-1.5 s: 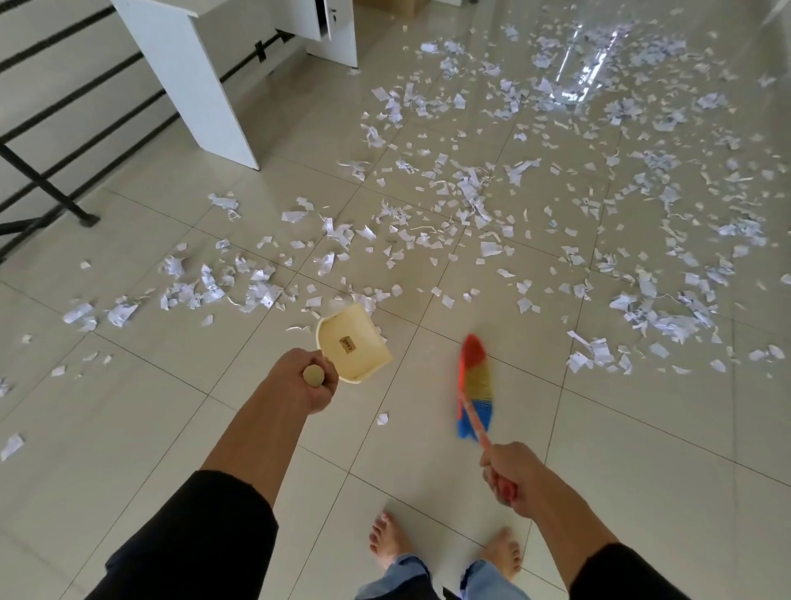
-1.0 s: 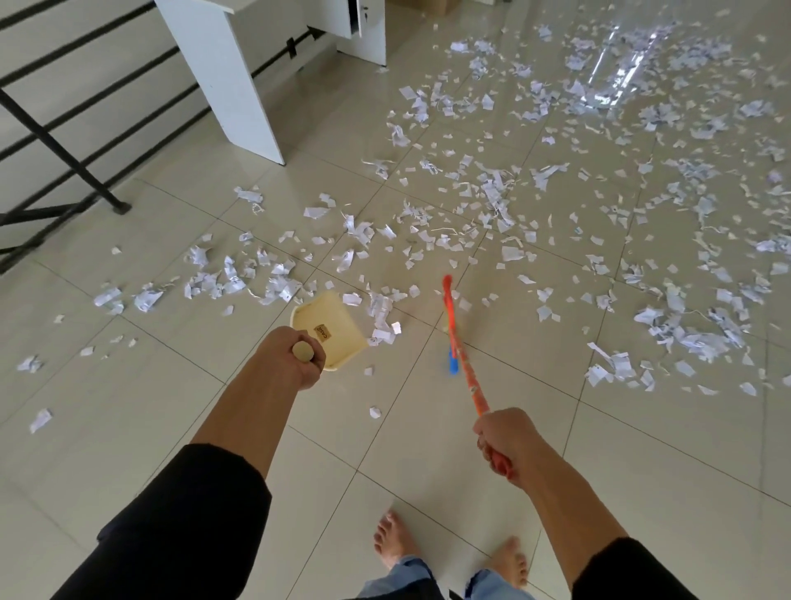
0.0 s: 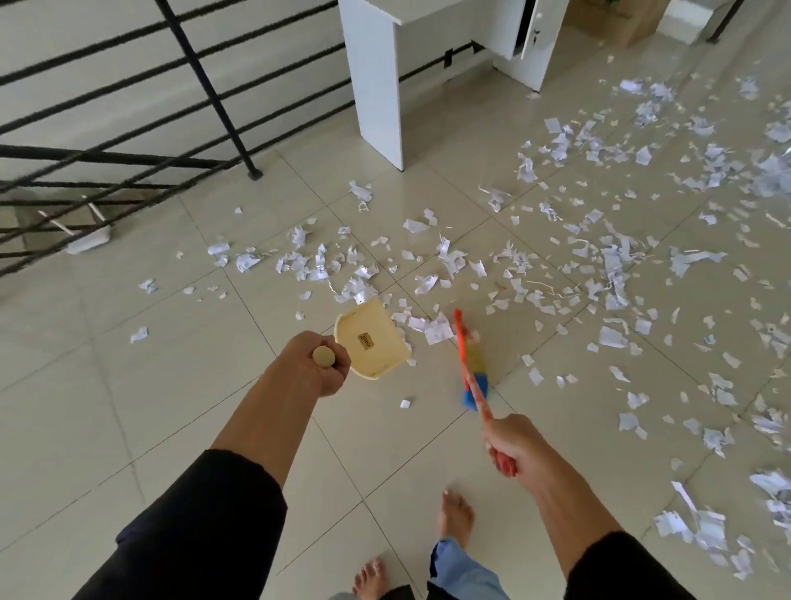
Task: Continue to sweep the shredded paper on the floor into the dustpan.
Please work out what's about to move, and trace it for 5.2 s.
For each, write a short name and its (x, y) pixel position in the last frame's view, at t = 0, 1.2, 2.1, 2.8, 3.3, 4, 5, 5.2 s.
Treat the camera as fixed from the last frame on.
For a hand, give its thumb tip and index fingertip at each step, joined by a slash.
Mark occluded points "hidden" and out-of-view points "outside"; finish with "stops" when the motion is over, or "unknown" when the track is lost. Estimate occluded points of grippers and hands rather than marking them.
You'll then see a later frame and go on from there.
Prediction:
cream long-handled dustpan: (368, 340) (238, 268) (171, 268) (120, 231) (122, 189) (104, 224) (156, 275) (137, 266)
orange broom with multicolored bristles: (471, 377) (344, 271) (249, 256) (241, 200) (239, 169) (217, 233) (259, 339) (217, 298)
pile of shredded white paper: (358, 282) (328, 282) (301, 292) (285, 282) (277, 290) (279, 296) (249, 286) (240, 282)
left hand: (336, 352)/(338, 337) (212, 286)/(210, 281) (147, 282)/(146, 277) (113, 241)/(114, 240) (103, 208)/(98, 200) (77, 239)/(71, 234) (123, 270)/(137, 265) (111, 266)/(125, 260)
right hand: (495, 433)/(485, 454) (361, 309)/(356, 318) (298, 288)/(299, 295) (257, 221)/(262, 229) (264, 194)/(263, 201) (235, 265)/(230, 272) (233, 386)/(225, 383) (207, 359)/(203, 357)

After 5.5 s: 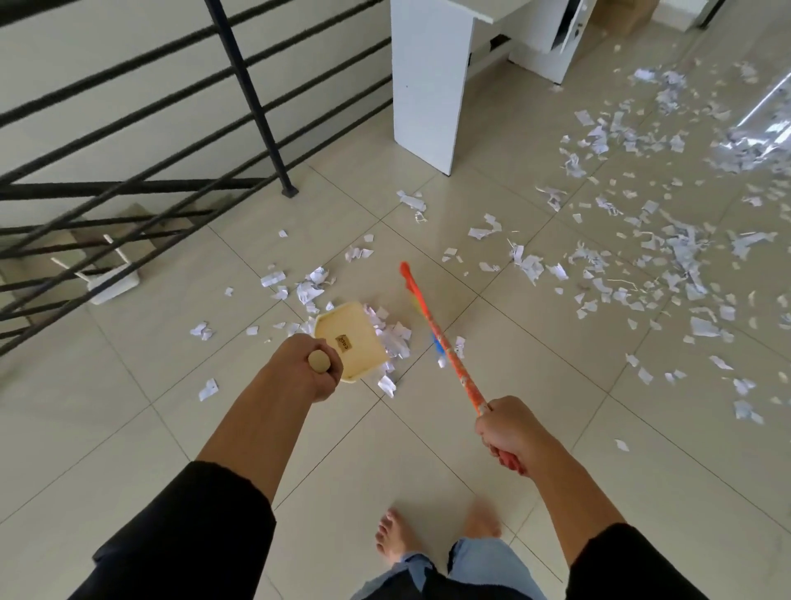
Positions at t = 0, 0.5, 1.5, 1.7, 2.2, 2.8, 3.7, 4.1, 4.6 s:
cream long-handled dustpan: (347, 341) (315, 363) (275, 347) (246, 331) (231, 262) (225, 234) (45, 272) outside outside
orange broom with multicolored bristles: (444, 344) (382, 341) (398, 306) (359, 266) (318, 223) (321, 210) (173, 214) (52, 243) (126, 261)
pile of shredded white paper: (371, 328) (313, 308) (307, 303) (298, 300) (292, 265) (291, 261) (183, 264) (155, 271) (169, 287)
left hand: (329, 350)/(326, 338) (301, 367)/(300, 359) (255, 366)/(255, 356) (229, 351)/(226, 349) (217, 289)/(213, 284) (200, 262)/(197, 264) (16, 298)/(11, 296) outside outside
right hand: (494, 430)/(483, 434) (467, 438)/(456, 438) (448, 373)/(445, 389) (391, 311)/(395, 323) (391, 236)/(394, 246) (372, 219)/(377, 221) (235, 236)/(231, 238) (146, 265)/(140, 268) (179, 287)/(177, 296)

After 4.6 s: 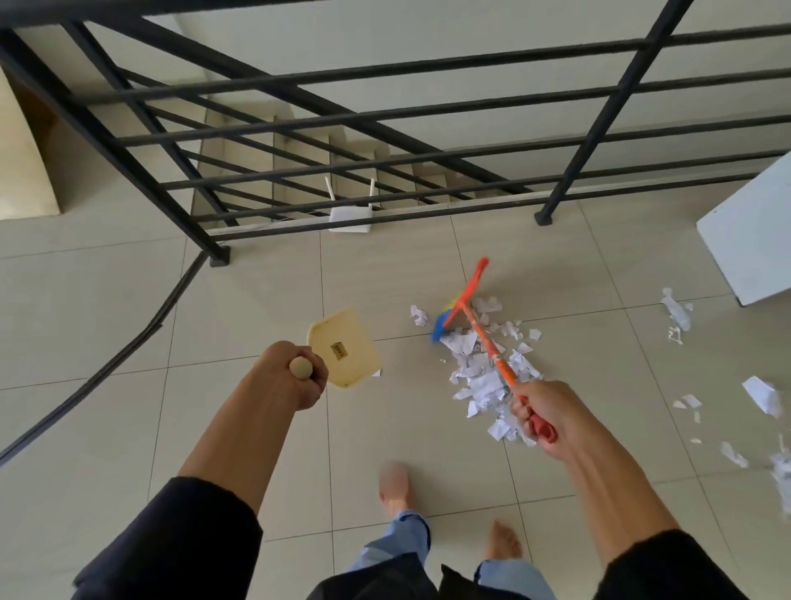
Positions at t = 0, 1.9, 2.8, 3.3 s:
cream long-handled dustpan: (342, 350) hidden (405, 462) hidden
orange broom with multicolored bristles: (472, 322) (508, 422) (453, 405) (479, 364)
pile of shredded white paper: (489, 369) (543, 410) (528, 396) (528, 396)
right hand: (515, 394)/(504, 398) (548, 523)/(541, 517) (522, 514)/(514, 519) (527, 469)/(519, 483)

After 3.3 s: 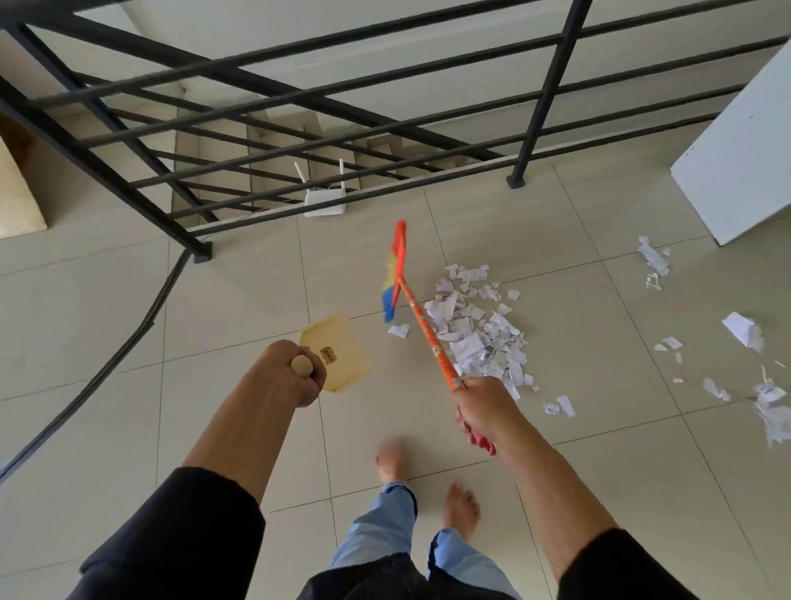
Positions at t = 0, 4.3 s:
orange broom with multicolored bristles: (410, 301) (658, 423)
right hand: (462, 391)/(452, 403) (684, 485)/(681, 489)

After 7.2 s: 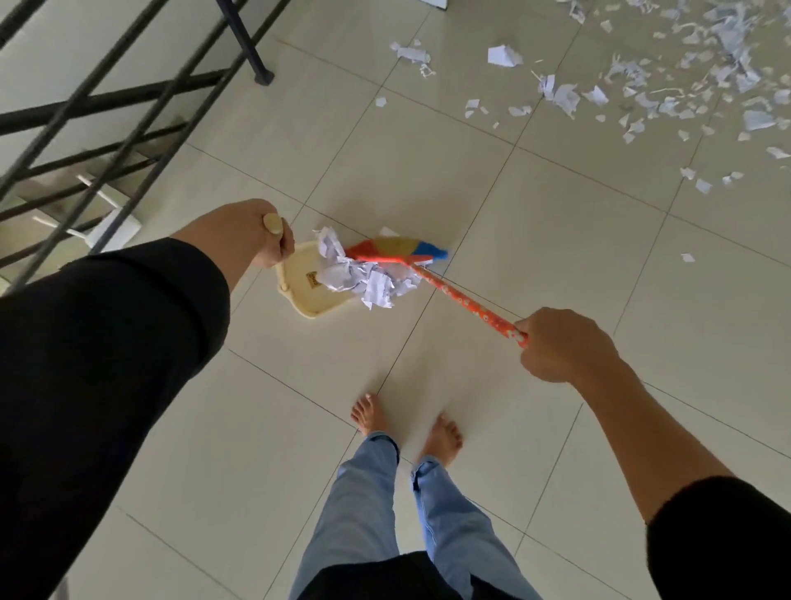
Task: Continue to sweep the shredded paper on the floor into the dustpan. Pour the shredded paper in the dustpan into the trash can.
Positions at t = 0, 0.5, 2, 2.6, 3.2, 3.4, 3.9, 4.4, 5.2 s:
cream long-handled dustpan: hidden hidden (246, 234) (501, 278) outside hidden hidden hidden hidden
orange broom with multicolored bristles: (420, 272) (407, 292) (379, 188) (674, 321) outside hidden hidden hidden hidden
pile of shredded white paper: (368, 272) (355, 277) (317, 224) (513, 221) outside outside outside outside hidden
right hand: (528, 340)/(521, 334) (451, 379)/(448, 383) (411, 324)/(405, 320) (580, 489)/(573, 478) outside outside unknown

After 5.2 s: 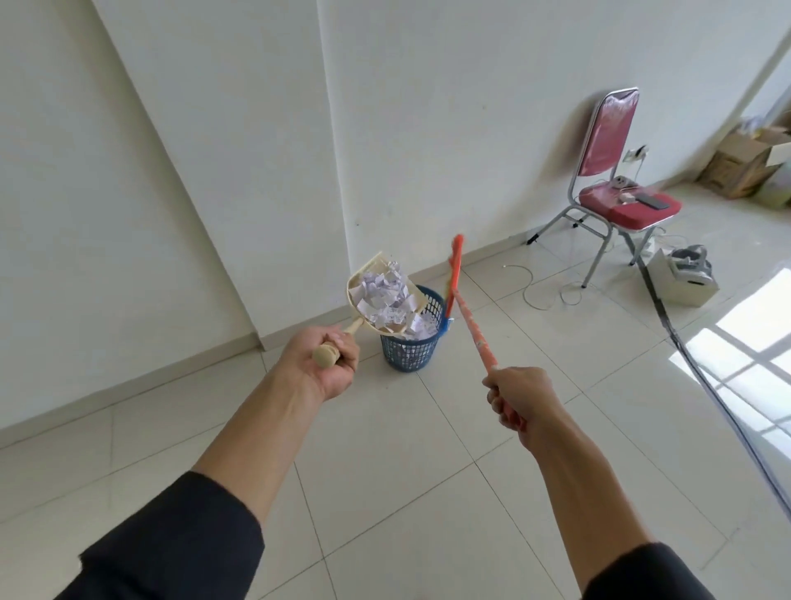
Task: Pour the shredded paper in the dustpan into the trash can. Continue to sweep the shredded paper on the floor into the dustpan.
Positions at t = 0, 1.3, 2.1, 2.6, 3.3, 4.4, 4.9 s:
cream long-handled dustpan: (383, 301) (461, 254) (460, 244) (290, 390) hidden hidden hidden
orange broom with multicolored bristles: (461, 303) (515, 247) (518, 239) (357, 364) outside hidden hidden
pile of shredded white paper: (387, 298) (419, 316) (416, 323) (416, 323) hidden hidden hidden
left hand: (345, 332)/(341, 331) (444, 303)/(441, 304) (431, 281)/(435, 278) (263, 463)/(262, 466) unknown
right hand: (490, 386)/(486, 386) (553, 316)/(544, 320) (558, 314)/(550, 319) (421, 436)/(415, 440) outside unknown

